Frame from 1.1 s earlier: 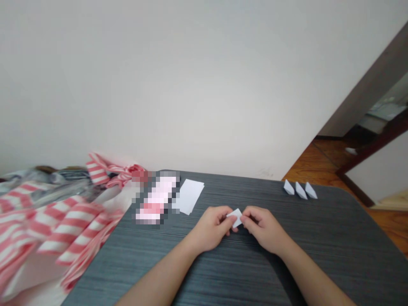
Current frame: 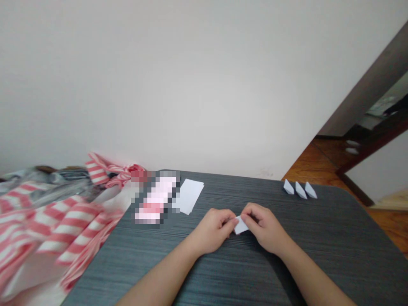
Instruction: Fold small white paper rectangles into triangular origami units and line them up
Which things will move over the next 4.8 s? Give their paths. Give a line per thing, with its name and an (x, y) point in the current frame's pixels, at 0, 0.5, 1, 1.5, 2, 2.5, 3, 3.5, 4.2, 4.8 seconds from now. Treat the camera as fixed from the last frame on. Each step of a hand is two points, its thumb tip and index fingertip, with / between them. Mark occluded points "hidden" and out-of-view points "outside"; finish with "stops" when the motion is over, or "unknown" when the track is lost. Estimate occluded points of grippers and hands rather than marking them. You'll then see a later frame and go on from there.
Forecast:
folded white origami paper: (240, 224) (238, 216) (237, 214) (237, 213) (236, 212) (235, 221) (234, 221) (234, 222) (239, 220) (239, 220)
left hand: (239, 220)/(235, 234) (236, 214)/(236, 227) (234, 213)/(236, 228) (239, 219)/(239, 220) (238, 218)/(237, 225) (237, 217)/(237, 226) (236, 213)/(234, 226) (236, 215)/(233, 229) (236, 215)/(235, 231) (240, 222)/(238, 231)
right hand: (242, 216)/(244, 225) (242, 217)/(249, 230) (244, 217)/(248, 229) (244, 215)/(249, 227) (243, 217)/(246, 226) (240, 221)/(244, 232) (237, 228)/(237, 226) (237, 229)/(239, 226) (243, 216)/(245, 223) (243, 216)/(245, 222)

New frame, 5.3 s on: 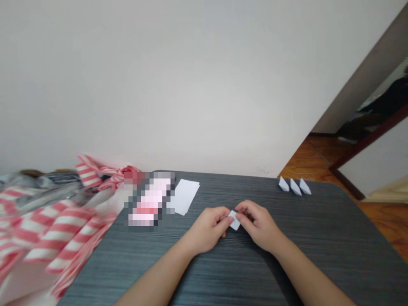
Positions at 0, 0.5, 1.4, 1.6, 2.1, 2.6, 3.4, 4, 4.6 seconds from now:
left hand: (234, 218)/(233, 228) (232, 218)/(230, 229) (234, 218)/(233, 231) (233, 216)/(234, 227) (230, 213)/(230, 226) (232, 216)/(230, 230) (230, 214)/(228, 227) stops
right hand: (237, 215)/(236, 215) (237, 216)/(241, 226) (236, 219)/(238, 227) (237, 216)/(242, 226) (240, 216)/(245, 228) (237, 220)/(241, 231) (238, 218)/(244, 230) (239, 216)/(245, 228) (243, 215)/(233, 208)

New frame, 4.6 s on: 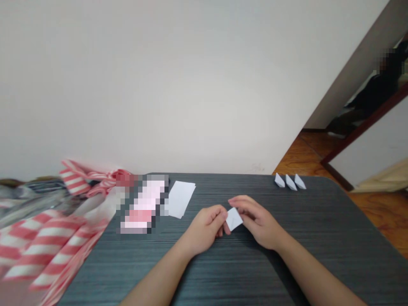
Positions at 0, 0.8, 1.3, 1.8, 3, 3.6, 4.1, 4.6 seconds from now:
left hand: (229, 212)/(228, 228) (234, 220)/(233, 227) (233, 218)/(231, 229) stops
right hand: (241, 214)/(231, 207) (237, 216)/(230, 210) (235, 219)/(234, 218) (233, 223)/(231, 225) (235, 217)/(233, 215) (235, 217)/(238, 225) (235, 219)/(239, 229) (234, 219)/(238, 231)

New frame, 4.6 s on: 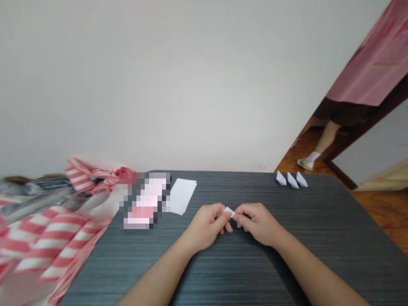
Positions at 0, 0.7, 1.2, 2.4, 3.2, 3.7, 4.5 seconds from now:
left hand: (233, 212)/(230, 225) (232, 211)/(231, 223) (232, 210)/(231, 222) (233, 214)/(232, 224) (229, 213)/(231, 208) (227, 210)/(229, 220) (231, 213)/(229, 226)
right hand: (234, 216)/(238, 227) (237, 214)/(235, 222) (236, 215)/(236, 224) (234, 215)/(237, 223) (240, 209)/(244, 218) (239, 209)/(243, 218) (234, 215)/(237, 224)

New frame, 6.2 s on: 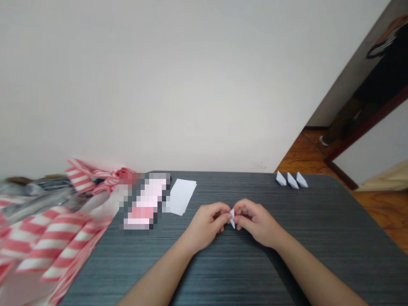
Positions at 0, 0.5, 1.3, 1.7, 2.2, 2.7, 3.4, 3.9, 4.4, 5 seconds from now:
folded white origami paper: (233, 218) (232, 219) (232, 215) (231, 209) (231, 211) (232, 212) stops
left hand: (232, 215)/(233, 221) (233, 215)/(235, 221) (229, 210)/(234, 209) (231, 212)/(234, 217) (230, 213)/(231, 219) (233, 218)/(233, 220) (232, 216)/(230, 228) (235, 219)/(231, 232) (234, 221)/(231, 232) (233, 217)/(231, 229)
right hand: (234, 219)/(234, 217) (233, 218)/(232, 218) (236, 212)/(228, 212) (236, 215)/(230, 218) (234, 217)/(232, 219) (234, 216)/(236, 224) (234, 216)/(235, 222) (233, 217)/(233, 221) (234, 216)/(235, 222) (234, 215)/(237, 224)

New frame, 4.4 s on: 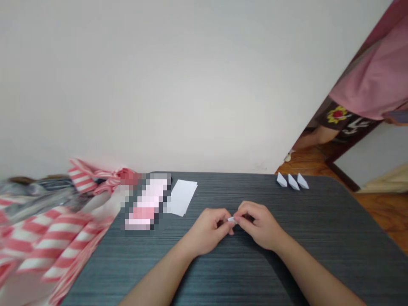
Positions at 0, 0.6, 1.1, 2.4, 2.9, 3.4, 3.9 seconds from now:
folded white origami paper: (232, 219) (231, 216) (231, 213) (233, 225) (232, 217) (233, 210) (233, 210)
left hand: (235, 223)/(232, 235) (234, 220)/(232, 231) (232, 217)/(230, 232) (233, 218)/(232, 230) (229, 209)/(230, 217) (226, 205)/(225, 209) (227, 208)/(226, 212)
right hand: (235, 218)/(236, 224) (235, 217)/(239, 226) (236, 216)/(239, 224) (235, 218)/(237, 225) (239, 215)/(243, 224) (243, 209)/(242, 212) (240, 211)/(239, 213)

